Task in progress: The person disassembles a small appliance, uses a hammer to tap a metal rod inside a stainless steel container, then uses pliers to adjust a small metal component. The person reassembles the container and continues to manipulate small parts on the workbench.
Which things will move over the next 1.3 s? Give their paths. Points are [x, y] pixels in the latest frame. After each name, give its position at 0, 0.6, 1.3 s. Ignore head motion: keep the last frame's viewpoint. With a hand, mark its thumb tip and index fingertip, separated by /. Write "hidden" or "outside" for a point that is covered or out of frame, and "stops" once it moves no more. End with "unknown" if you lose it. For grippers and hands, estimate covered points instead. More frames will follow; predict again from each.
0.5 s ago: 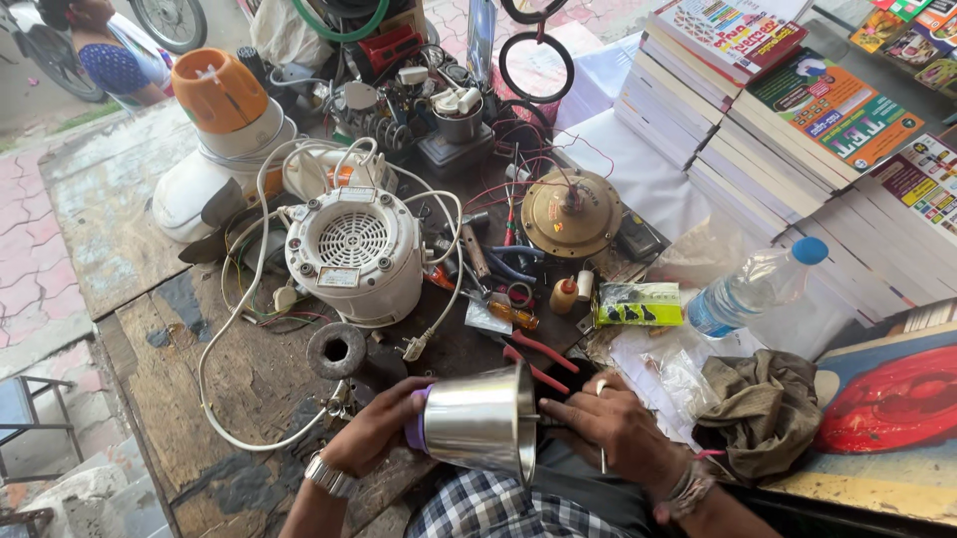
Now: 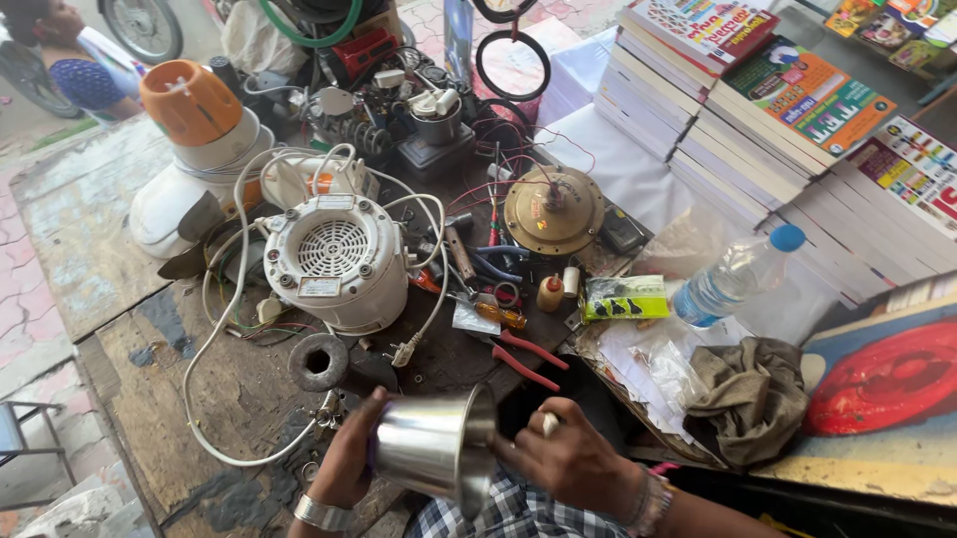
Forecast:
stainless steel mixer jar with purple base: [432, 445] [468, 438] [468, 431]
metal T-handle wrench: [508, 450] [531, 453] [554, 455]
left hand: [377, 386]/[407, 395] [421, 405]/[436, 368] [369, 391]/[422, 356]
right hand: [508, 463]/[495, 436] [519, 456]/[515, 453] [536, 451]/[537, 450]

